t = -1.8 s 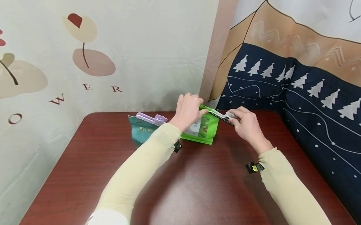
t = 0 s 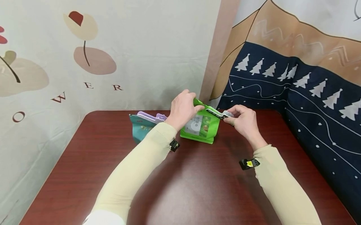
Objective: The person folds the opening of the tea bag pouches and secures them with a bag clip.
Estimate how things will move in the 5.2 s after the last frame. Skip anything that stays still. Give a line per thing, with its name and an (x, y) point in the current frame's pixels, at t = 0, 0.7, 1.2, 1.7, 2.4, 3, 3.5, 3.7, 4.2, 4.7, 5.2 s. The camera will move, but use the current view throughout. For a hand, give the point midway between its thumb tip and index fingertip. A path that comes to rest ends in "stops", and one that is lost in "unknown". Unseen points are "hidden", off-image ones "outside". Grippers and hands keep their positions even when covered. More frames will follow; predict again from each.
black and white bag clip: (220, 115) (218, 114) (216, 114) (215, 113) (213, 112) stops
right hand: (222, 116) (219, 114) (218, 113) (215, 112) (214, 111) (214, 111) stops

